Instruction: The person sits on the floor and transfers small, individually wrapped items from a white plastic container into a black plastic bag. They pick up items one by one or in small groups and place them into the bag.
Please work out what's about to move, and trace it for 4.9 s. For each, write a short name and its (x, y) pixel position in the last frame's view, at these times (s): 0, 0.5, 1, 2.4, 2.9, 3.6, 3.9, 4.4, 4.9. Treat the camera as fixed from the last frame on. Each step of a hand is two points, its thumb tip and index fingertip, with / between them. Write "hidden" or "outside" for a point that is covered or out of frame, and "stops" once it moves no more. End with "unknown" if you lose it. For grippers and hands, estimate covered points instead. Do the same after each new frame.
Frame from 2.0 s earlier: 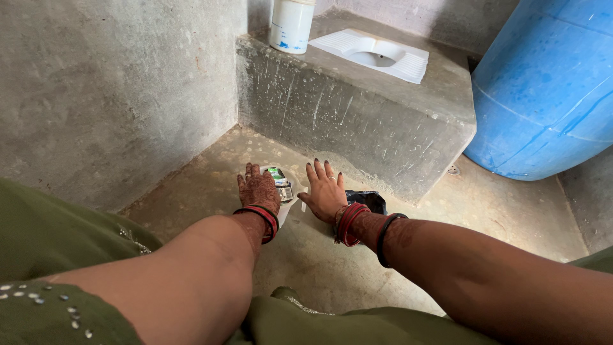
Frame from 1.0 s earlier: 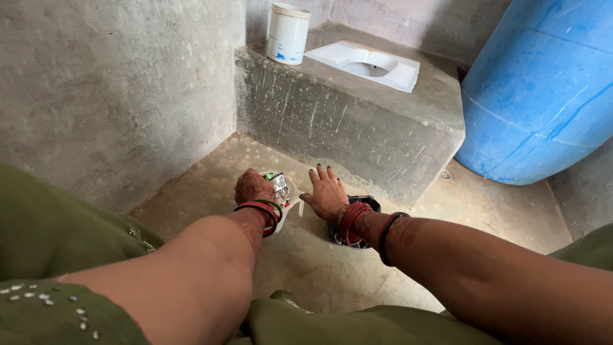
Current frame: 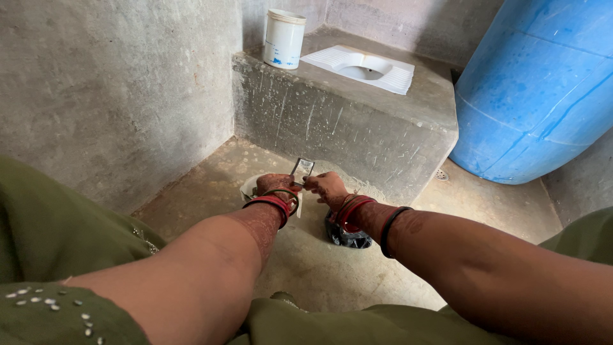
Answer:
black-edged silver sachet: (303, 172) (310, 171) (321, 172) (351, 184) (359, 192) (357, 192) stops
left hand: (291, 178)/(291, 179) (297, 178)/(298, 181) (311, 176)/(313, 180) (339, 187)/(340, 190) (343, 186)/(344, 190) (351, 215)/(343, 212) (349, 206)/(345, 209) (341, 216)/(337, 216) (334, 219)/(336, 215)
right hand: (307, 178)/(307, 185) (315, 180)/(315, 185) (330, 181)/(327, 181) (368, 195)/(389, 185) (366, 215)/(381, 180) (355, 224)/(374, 186) (348, 234)/(370, 196) (350, 208)/(368, 196) (353, 209)/(360, 205)

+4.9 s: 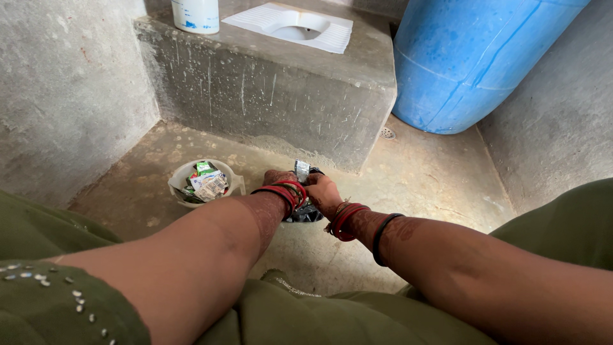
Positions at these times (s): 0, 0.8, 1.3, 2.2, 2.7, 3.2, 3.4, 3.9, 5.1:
black-edged silver sachet: (302, 172) (304, 196) stops
left hand: (282, 200)/(285, 195) (291, 192)/(290, 189) (305, 175)/(302, 149) (285, 177)/(286, 137) (285, 183)/(276, 144) (293, 186)/(282, 146) (281, 185)/(273, 146) (228, 185)/(214, 146) (209, 194)/(183, 160)
right hand: (301, 187)/(308, 181) (307, 191)/(313, 188) (305, 178)/(323, 150) (306, 177)/(319, 137) (301, 191)/(317, 149) (301, 185)/(317, 140) (289, 180)/(304, 137) (246, 173)/(265, 137) (239, 185)/(256, 153)

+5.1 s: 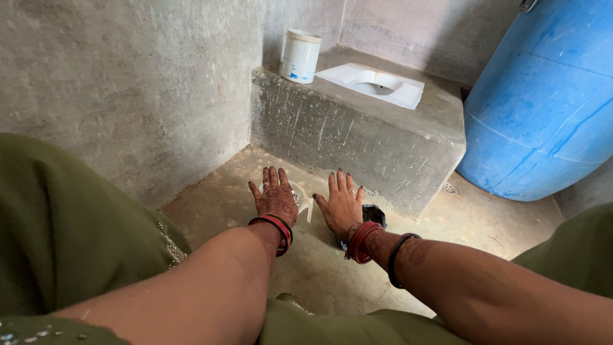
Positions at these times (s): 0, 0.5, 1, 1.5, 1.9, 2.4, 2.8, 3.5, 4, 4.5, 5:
silver-white printed sachet: (288, 201) (288, 201) (288, 201) (288, 201) (288, 201) (288, 201) (288, 201) (288, 201) (288, 184) (295, 179) (307, 172)
left hand: (291, 198)/(279, 168) (269, 202)/(259, 177) (276, 205)/(268, 176) (277, 207)/(265, 180) (279, 205)/(269, 190) (281, 207)/(269, 198) (288, 209)/(273, 197) (283, 204)/(274, 196) (280, 193)/(272, 189) (284, 188)/(282, 187) (303, 185)/(301, 187)
right hand: (316, 195)/(334, 173) (309, 188)/(324, 167) (304, 198)/(319, 176) (298, 202)/(312, 180) (292, 205)/(305, 185) (295, 216)/(304, 192) (296, 218)/(304, 194) (300, 216)/(309, 194) (301, 208)/(315, 185) (304, 198)/(320, 178) (315, 185)/(323, 176)

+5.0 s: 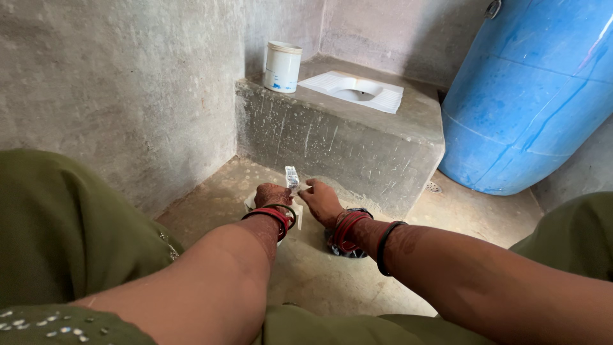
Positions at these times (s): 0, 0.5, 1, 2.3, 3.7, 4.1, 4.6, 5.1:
silver-white printed sachet: (292, 178) (300, 174) (312, 173) (324, 179) (356, 200) (361, 205) (356, 210) (354, 212)
left hand: (289, 191)/(287, 194) (298, 189)/(294, 190) (310, 185)/(307, 188) (320, 190)/(318, 194) (347, 208)/(346, 208) (351, 215)/(353, 214) (357, 218)/(359, 220) (354, 222)/(356, 222)
right hand: (300, 191)/(308, 182) (319, 189)/(318, 191) (329, 187)/(322, 192) (342, 195)/(333, 197) (366, 216)/(362, 217) (370, 222)/(364, 223) stops

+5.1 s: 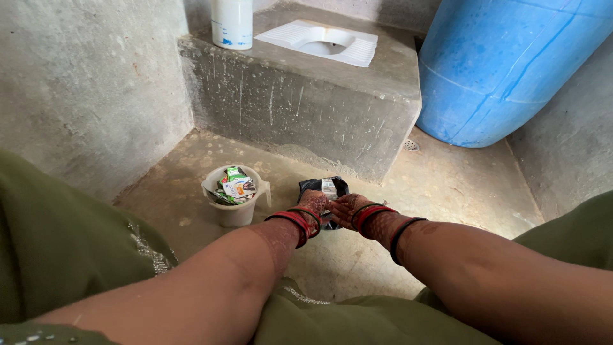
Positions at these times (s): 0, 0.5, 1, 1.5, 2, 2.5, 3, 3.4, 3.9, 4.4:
left hand: (329, 201)/(331, 200) (328, 204)/(327, 199) (327, 198)/(326, 190) (320, 189)/(311, 168) (305, 180)/(300, 146) (271, 179)/(264, 151) (253, 193)/(249, 163) (254, 194)/(248, 170) (257, 208)/(245, 177) (252, 201)/(246, 190)
right hand: (343, 198)/(336, 201) (340, 197)/(333, 198) (335, 195)/(331, 199) (336, 172)/(328, 189) (311, 168)/(313, 153) (276, 180)/(279, 152) (263, 192)/(262, 164) (260, 191)/(256, 168) (257, 197)/(250, 173) (256, 200)/(247, 184)

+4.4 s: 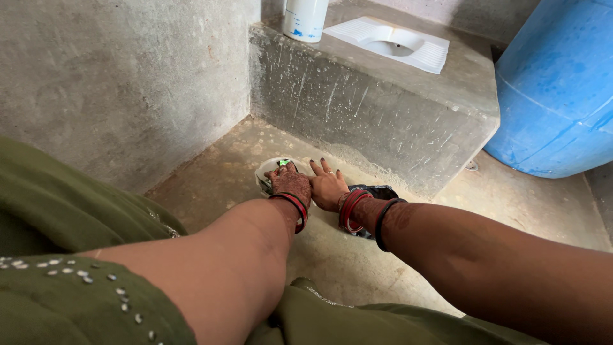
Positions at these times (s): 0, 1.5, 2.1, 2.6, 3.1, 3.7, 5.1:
white sachet with orange and brown print: hidden hidden (312, 176) (312, 178) (309, 173) (313, 164) (347, 159)
left hand: (302, 191)/(297, 179) (304, 179)/(299, 161) (305, 183)/(308, 171) (309, 187)/(298, 176) (302, 185)/(287, 180) (294, 173)/(291, 171) (335, 167)/(324, 168)
right hand: (306, 190)/(299, 173) (323, 203)/(308, 177) (328, 191)/(316, 180) (333, 204)/(320, 184) (333, 191)/(325, 177) (330, 168)/(328, 170) (366, 202)/(354, 174)

